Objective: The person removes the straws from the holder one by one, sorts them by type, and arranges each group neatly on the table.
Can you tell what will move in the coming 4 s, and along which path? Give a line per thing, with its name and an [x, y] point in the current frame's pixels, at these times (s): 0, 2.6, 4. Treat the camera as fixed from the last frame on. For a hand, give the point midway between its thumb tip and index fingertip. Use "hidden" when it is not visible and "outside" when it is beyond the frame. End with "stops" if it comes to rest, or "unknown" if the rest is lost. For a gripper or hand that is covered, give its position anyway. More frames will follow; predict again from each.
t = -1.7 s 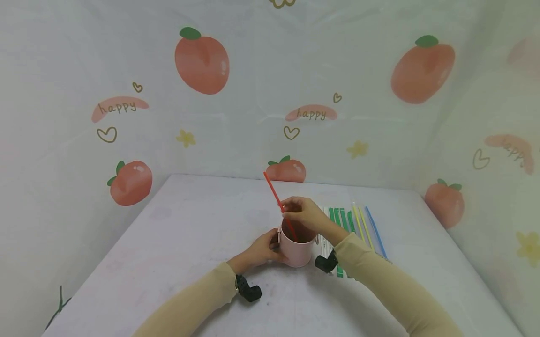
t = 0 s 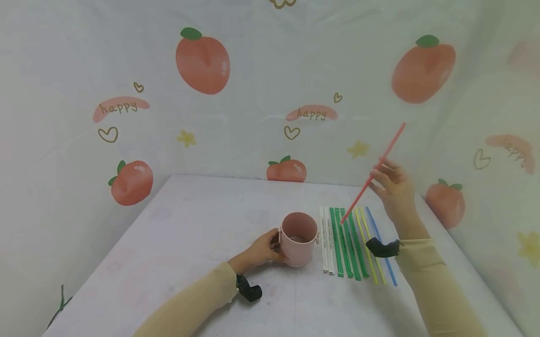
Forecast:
red plastic straw: [374, 172] hidden [391, 246]

